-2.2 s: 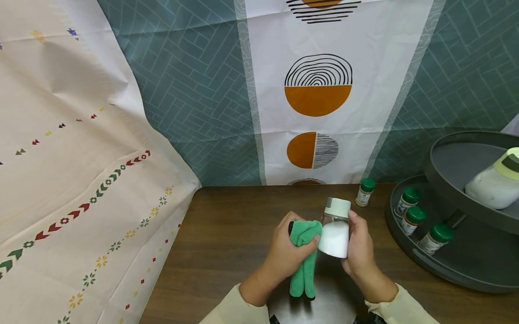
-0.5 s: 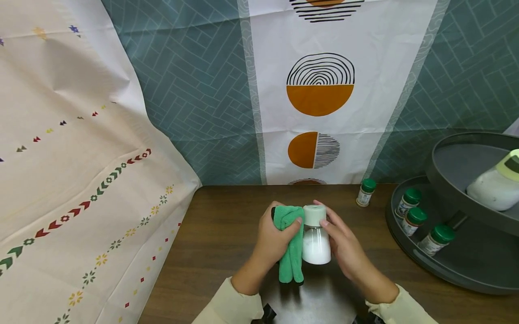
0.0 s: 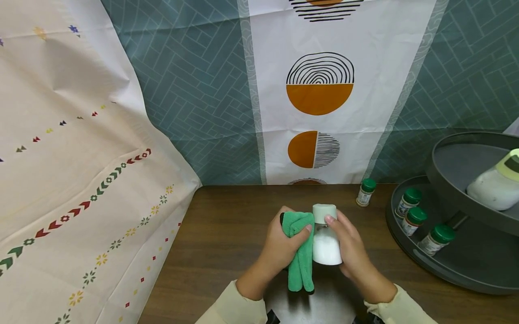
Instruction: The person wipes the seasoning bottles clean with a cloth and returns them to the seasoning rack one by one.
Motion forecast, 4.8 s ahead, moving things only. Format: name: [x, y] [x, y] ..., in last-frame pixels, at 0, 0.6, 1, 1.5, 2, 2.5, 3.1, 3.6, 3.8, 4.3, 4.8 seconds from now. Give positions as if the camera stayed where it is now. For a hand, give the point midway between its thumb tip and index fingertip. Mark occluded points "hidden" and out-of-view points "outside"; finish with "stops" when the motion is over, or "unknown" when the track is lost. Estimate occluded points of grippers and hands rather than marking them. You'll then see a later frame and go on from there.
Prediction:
green cleaning cloth: [301, 250] [296, 246] [293, 241] [303, 255] [293, 243] [301, 250] [294, 243] [301, 249] [304, 257] [296, 243] [303, 249]
glass salt dispenser with pale green cap: [326, 236] [321, 232] [318, 238] [329, 230] [317, 234] [324, 233] [317, 233] [324, 234] [328, 230] [319, 236] [339, 225]
left hand: [304, 225] [301, 221] [295, 216] [309, 229] [296, 217] [304, 224] [297, 217] [304, 223] [314, 234] [297, 216] [306, 222]
right hand: [323, 212] [324, 210] [315, 218] [327, 209] [316, 217] [322, 214] [319, 213] [319, 215] [324, 210] [313, 214] [339, 208]

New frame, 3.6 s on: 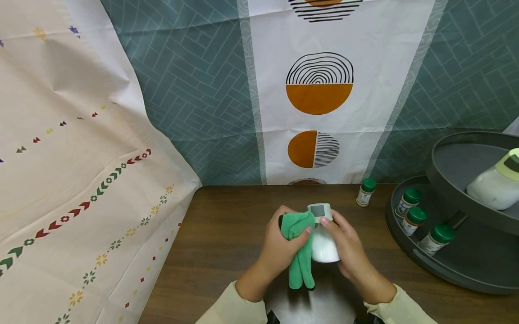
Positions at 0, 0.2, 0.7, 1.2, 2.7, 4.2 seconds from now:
green cleaning cloth: [301, 249] [304, 257] [296, 243] [303, 248] [318, 267] [307, 253]
glass salt dispenser with pale green cap: [324, 234] [328, 230] [319, 236] [339, 225] [355, 220] [341, 228]
left hand: [304, 223] [314, 234] [297, 216] [306, 222] [323, 241] [308, 222]
right hand: [319, 214] [324, 210] [313, 214] [339, 208] [358, 201] [333, 220]

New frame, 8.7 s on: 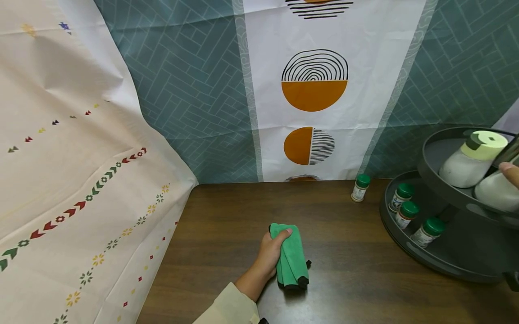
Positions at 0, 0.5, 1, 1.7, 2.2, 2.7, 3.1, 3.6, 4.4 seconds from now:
green cleaning cloth: [291, 256] [291, 256] [291, 256] [291, 256] [292, 257] [291, 257] [290, 253] [288, 245] [288, 242]
small spice jar with green lid: [360, 187] [360, 187] [360, 187] [360, 187] [360, 188] [359, 190] [350, 192] [339, 197] [323, 225]
left hand: [289, 234] [288, 234] [288, 234] [288, 234] [289, 235] [288, 233] [287, 230] [286, 221] [298, 218]

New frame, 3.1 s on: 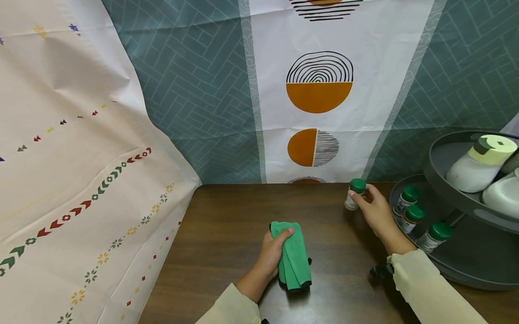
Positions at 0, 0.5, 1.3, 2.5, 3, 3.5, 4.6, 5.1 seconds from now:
green cleaning cloth: [293, 256] [291, 247] [292, 244] [290, 247] [297, 254] [289, 248] [293, 244] [305, 242]
small spice jar with green lid: [354, 194] [343, 200] [327, 228] [326, 229] [325, 235] [322, 236] [326, 234] [327, 247]
left hand: [290, 232] [289, 223] [302, 220] [303, 226] [311, 233] [303, 224] [302, 222] [309, 226]
right hand: [351, 189] [337, 195] [314, 224] [315, 227] [312, 231] [312, 234] [313, 232] [320, 231]

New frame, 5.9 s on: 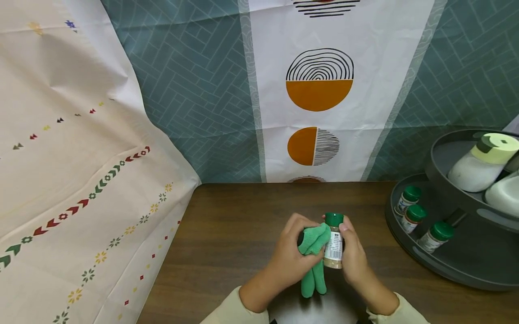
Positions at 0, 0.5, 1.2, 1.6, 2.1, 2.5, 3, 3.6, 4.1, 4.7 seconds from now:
green cleaning cloth: [314, 257] [311, 252] [313, 255] [307, 249] [320, 268] [309, 253] [314, 259] [315, 261] [311, 254] [320, 269]
small spice jar with green lid: [333, 241] [330, 243] [330, 238] [326, 242] [341, 231] [327, 238] [335, 238] [334, 238] [331, 245] [343, 233]
left hand: [321, 238] [315, 229] [317, 232] [310, 224] [328, 246] [314, 229] [320, 235] [321, 236] [314, 229] [330, 247]
right hand: [331, 221] [328, 225] [330, 220] [321, 226] [344, 215] [324, 221] [329, 221] [332, 220] [323, 226] [342, 213]

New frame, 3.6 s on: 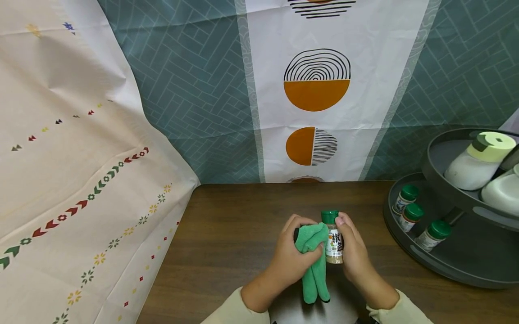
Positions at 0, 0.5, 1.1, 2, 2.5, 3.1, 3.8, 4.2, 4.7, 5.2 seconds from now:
green cleaning cloth: [314, 260] [309, 253] [319, 268] [321, 267] [316, 259] [315, 261] [320, 271] [317, 261] [312, 251] [312, 254]
small spice jar with green lid: [332, 237] [330, 244] [341, 232] [341, 232] [331, 234] [330, 234] [349, 216] [343, 211] [339, 215] [343, 213]
left hand: [319, 235] [313, 228] [328, 246] [329, 246] [320, 233] [322, 237] [332, 250] [322, 234] [311, 221] [312, 224]
right hand: [330, 219] [322, 225] [339, 212] [337, 215] [330, 215] [323, 218] [351, 202] [344, 204] [336, 210] [340, 208]

